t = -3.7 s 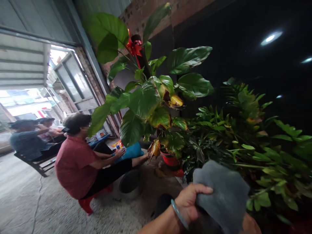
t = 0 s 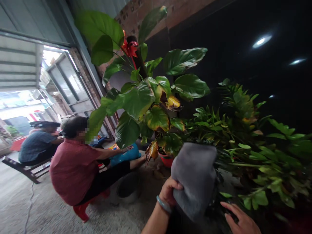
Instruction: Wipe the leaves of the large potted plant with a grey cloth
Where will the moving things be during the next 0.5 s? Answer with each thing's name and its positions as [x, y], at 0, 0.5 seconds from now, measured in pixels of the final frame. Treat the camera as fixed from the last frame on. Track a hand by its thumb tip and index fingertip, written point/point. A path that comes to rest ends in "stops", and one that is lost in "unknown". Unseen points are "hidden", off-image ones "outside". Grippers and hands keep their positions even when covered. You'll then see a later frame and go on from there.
grey cloth: [195, 179] [190, 185]
left hand: [182, 187]/[189, 174] [179, 191]/[185, 184]

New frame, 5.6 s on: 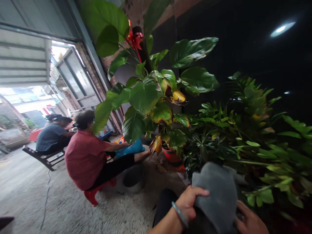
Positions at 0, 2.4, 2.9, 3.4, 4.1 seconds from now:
grey cloth: [216, 196] [188, 179] [183, 153] [179, 140] [187, 160]
left hand: [208, 194]/[210, 187] [183, 178]/[184, 176] [181, 167]/[181, 165] [176, 154]/[175, 150] [185, 173]/[186, 170]
right hand: [231, 211]/[225, 206] [229, 208]/[224, 203] [227, 207]/[222, 200] [229, 208]/[223, 202] [229, 208]/[224, 202]

